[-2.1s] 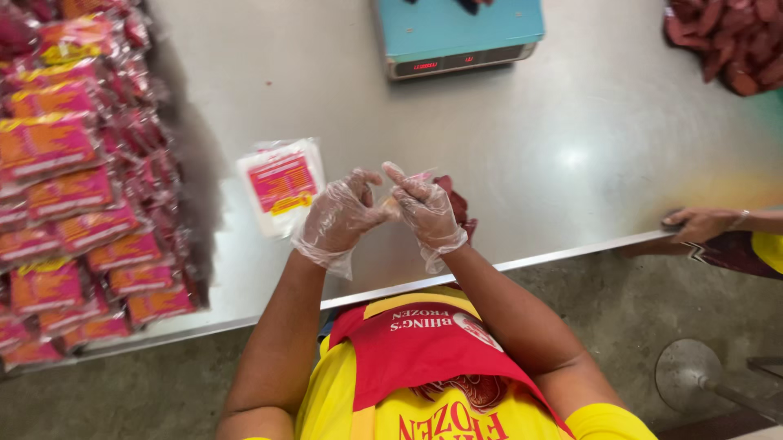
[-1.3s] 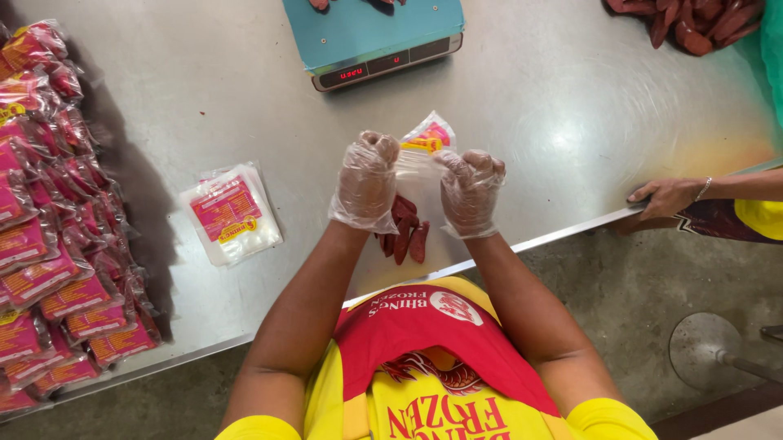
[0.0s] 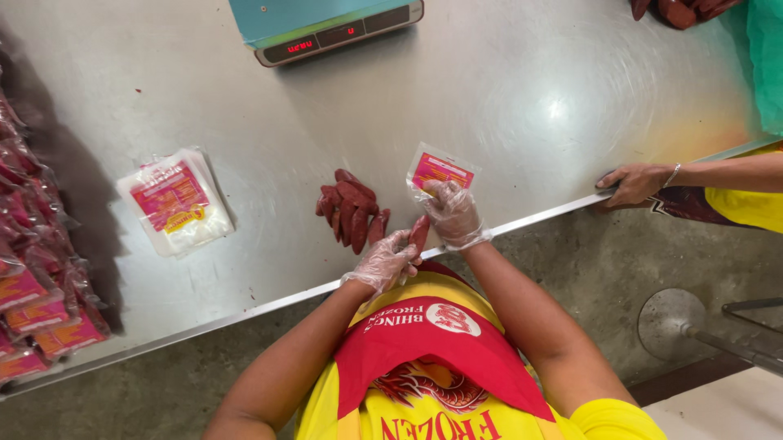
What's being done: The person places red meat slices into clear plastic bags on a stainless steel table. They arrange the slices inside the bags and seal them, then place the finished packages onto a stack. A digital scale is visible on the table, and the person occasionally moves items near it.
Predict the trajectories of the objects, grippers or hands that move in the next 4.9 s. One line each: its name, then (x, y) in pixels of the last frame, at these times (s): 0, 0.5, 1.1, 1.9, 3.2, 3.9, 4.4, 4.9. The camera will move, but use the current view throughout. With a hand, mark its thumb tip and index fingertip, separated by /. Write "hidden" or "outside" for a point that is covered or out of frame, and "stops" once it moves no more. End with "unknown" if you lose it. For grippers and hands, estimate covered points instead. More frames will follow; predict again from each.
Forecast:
red meat slice: hidden hidden hidden hidden (354, 179) (349, 179) (444, 205) hidden
left hand: (416, 247)/(417, 236) (411, 211)/(400, 212) (404, 193)/(404, 185) (350, 206)/(359, 188) (428, 202)/(432, 205) (365, 181)/(360, 184) (438, 218)/(433, 214) (454, 199)/(460, 202)
right hand: (422, 194)/(423, 180) (418, 200)/(406, 179) (418, 197)/(411, 180) (427, 196)/(422, 174) (425, 202)/(420, 179) (450, 197)/(435, 165) (456, 203)/(449, 172) (454, 215)/(444, 188)

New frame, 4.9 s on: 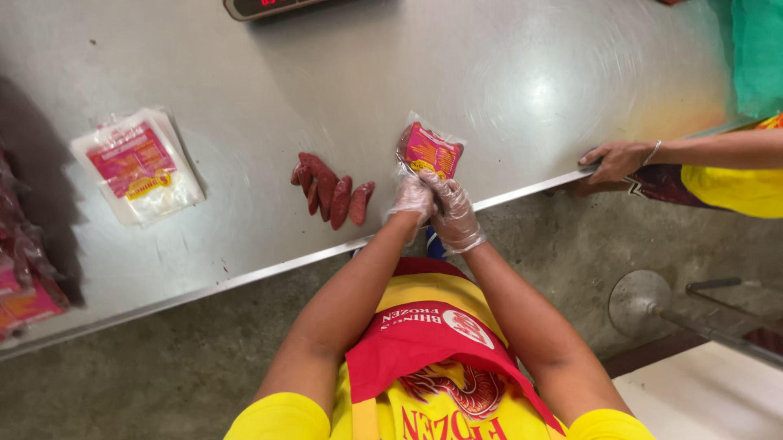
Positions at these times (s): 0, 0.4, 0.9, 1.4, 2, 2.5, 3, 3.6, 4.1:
clear plastic bag with pink label: (429, 154) (409, 161) (406, 162) (409, 162) (408, 164) (415, 157) (410, 154) (413, 156) (418, 148)
red meat slice: (340, 202) (333, 209) (385, 212) hidden hidden hidden hidden hidden hidden
red meat slice: (361, 203) (361, 203) (361, 203) (361, 203) (361, 203) (345, 210) hidden hidden hidden
red meat slice: hidden hidden hidden hidden hidden hidden hidden (286, 185) (389, 207)
left hand: (431, 183)/(438, 186) (330, 220)/(313, 202) (368, 230)/(365, 218) (399, 192)/(395, 190) (385, 190)/(381, 186) (346, 221)/(337, 199) (396, 187)/(399, 184) (294, 193)/(288, 174) (383, 216)/(374, 217)
right hand: (431, 201)/(421, 172) (434, 157)/(420, 148) (424, 163)/(413, 163) (380, 155)/(359, 144) (388, 139)/(372, 128) (412, 184)/(408, 161) (411, 199)/(399, 174) (398, 181)/(396, 157) (398, 182)/(391, 162)

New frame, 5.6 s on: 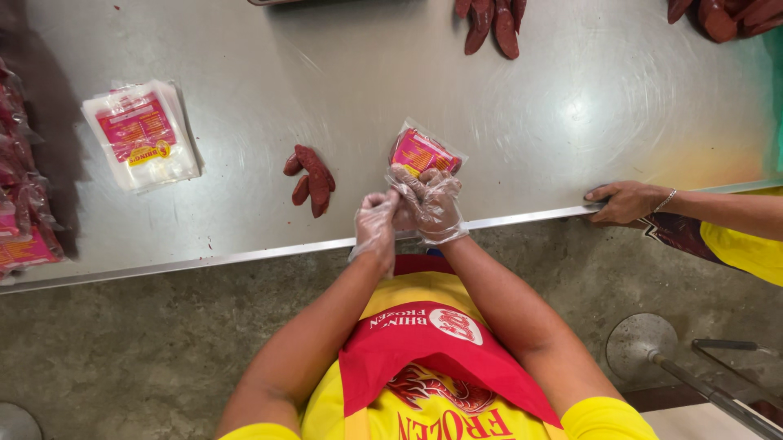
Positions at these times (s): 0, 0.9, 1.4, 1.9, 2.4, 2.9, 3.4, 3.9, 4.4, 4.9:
red meat slice: (301, 189) (357, 203) (389, 211) hidden hidden hidden hidden hidden hidden hidden
red meat slice: (319, 199) (319, 199) (319, 199) (319, 199) (319, 199) (319, 199) (319, 199) (319, 199) (349, 210) (381, 228)
left hand: (394, 194)/(388, 201) (309, 199)/(310, 185) (381, 211)/(370, 212) (424, 195)/(430, 194) (293, 186)/(304, 161) (321, 215)/(316, 200) (413, 183)/(415, 182) (394, 200)/(392, 190) (348, 227)/(335, 215) (381, 228)/(370, 217)
right hand: (398, 190)/(394, 167) (413, 187)/(411, 150) (417, 199)/(417, 176) (421, 206)/(415, 186) (420, 200)/(420, 168) (422, 197)/(417, 178) (420, 200)/(416, 179) (416, 201)/(428, 173) (417, 197)/(426, 167) (400, 171)/(408, 167)

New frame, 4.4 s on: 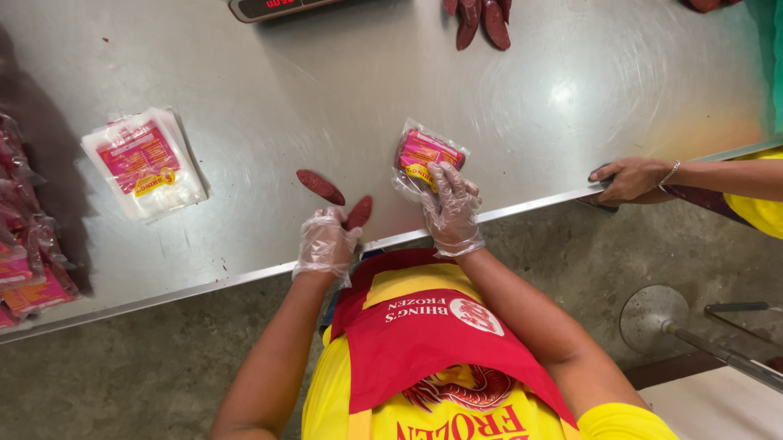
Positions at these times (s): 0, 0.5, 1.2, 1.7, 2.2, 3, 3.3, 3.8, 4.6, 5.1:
clear plastic bag with pink label: (427, 160) (426, 151) (438, 163) (433, 163) (436, 166) (440, 165) (437, 163) (437, 164) (419, 189) (426, 176)
red meat slice: (358, 213) (392, 228) (415, 220) hidden hidden hidden hidden hidden hidden hidden
red meat slice: (321, 187) (321, 187) (321, 187) (321, 187) (333, 194) (418, 210) hidden hidden hidden hidden
left hand: (356, 230)/(343, 219) (389, 228)/(377, 219) (417, 205)/(421, 191) (409, 179)/(417, 173) (311, 201)/(330, 186) (413, 196)/(420, 195) (420, 180)/(422, 187) (402, 170)/(414, 155) (390, 191)/(402, 176) (432, 194)/(411, 176)
right hand: (423, 194)/(431, 164) (404, 170)/(412, 166) (415, 203)/(412, 181) (416, 202)/(411, 187) (439, 196)/(444, 157) (430, 201)/(425, 179) (427, 203)/(420, 183) (447, 200)/(447, 172) (438, 177)/(449, 177) (423, 167)/(435, 163)

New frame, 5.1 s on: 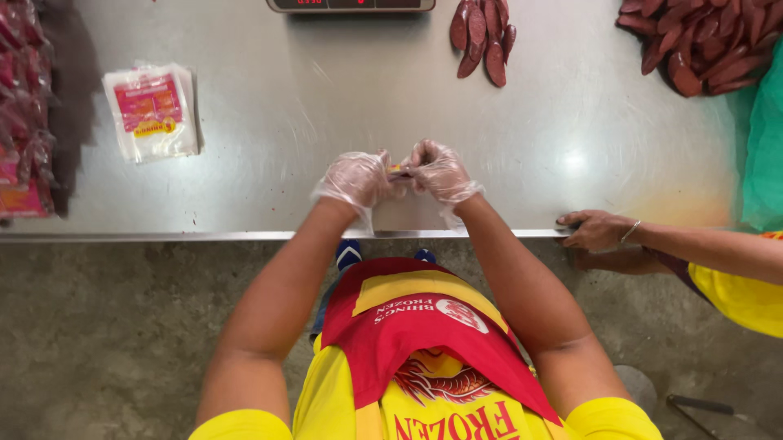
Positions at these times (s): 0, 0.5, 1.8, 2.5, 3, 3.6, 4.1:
clear plastic bag with pink label: (400, 172) (385, 185) (348, 194) (377, 200) (388, 203) (132, 158) (136, 214)
left hand: (404, 192)/(387, 172) (352, 199)/(347, 195) (343, 211)/(350, 205) (359, 192)/(366, 181) (386, 207)/(390, 198) (121, 164)/(137, 147) (126, 209)/(153, 211)
right hand: (398, 161)/(410, 159) (404, 162)/(379, 162) (362, 215)/(354, 206) (388, 190)/(390, 179) (366, 211)/(372, 172) (280, 184)/(285, 174) (260, 168)/(254, 150)

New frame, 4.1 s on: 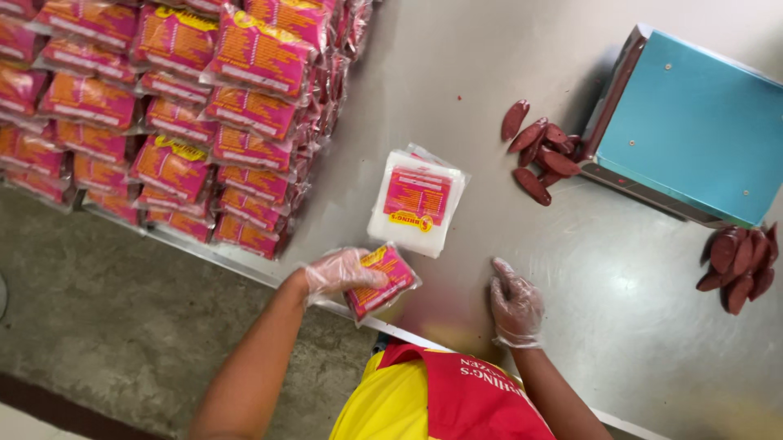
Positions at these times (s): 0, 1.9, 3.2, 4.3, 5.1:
clear plastic bag with pink label: (416, 202) (416, 202) (425, 222) (474, 299) (568, 305)
bunch of red meat slices: (542, 153) (542, 153) (507, 308) (559, 348) (559, 348)
right hand: (497, 279)/(497, 261) (491, 247)/(496, 235) (525, 293)/(535, 277) (473, 304)/(495, 260) (571, 325)/(575, 296)

